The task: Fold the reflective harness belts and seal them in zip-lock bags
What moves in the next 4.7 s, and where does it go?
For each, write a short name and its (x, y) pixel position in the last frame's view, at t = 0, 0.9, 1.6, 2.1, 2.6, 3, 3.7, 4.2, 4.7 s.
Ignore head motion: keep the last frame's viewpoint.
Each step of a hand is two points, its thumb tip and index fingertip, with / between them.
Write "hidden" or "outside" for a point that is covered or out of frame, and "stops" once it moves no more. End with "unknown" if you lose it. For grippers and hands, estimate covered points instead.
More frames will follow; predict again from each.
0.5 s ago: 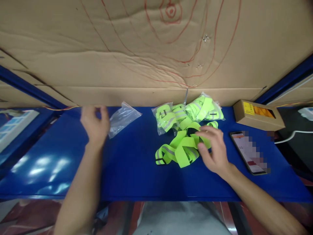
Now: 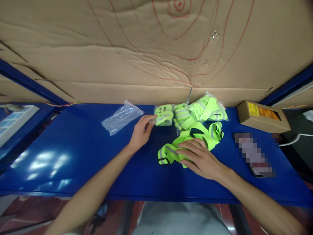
bagged neon reflective harness belt: (164, 116) (179, 129) (182, 168) (177, 164) (176, 145) (160, 142) (146, 130) (177, 143) (180, 146)
left hand: (155, 122)/(157, 118) (159, 128)/(154, 131) (193, 155)/(192, 153) (189, 147)/(188, 145) (195, 159)/(185, 154) (186, 161)/(180, 159) (156, 141)/(159, 144) (187, 156)/(188, 159) (175, 141)/(174, 140)
right hand: (182, 161)/(176, 154) (195, 138)/(196, 146) (194, 148)/(196, 151) (189, 156)/(192, 160) (187, 156)/(192, 160) (195, 146)/(197, 150) (192, 148)/(193, 151) (190, 153)/(196, 159) (193, 150)/(196, 152)

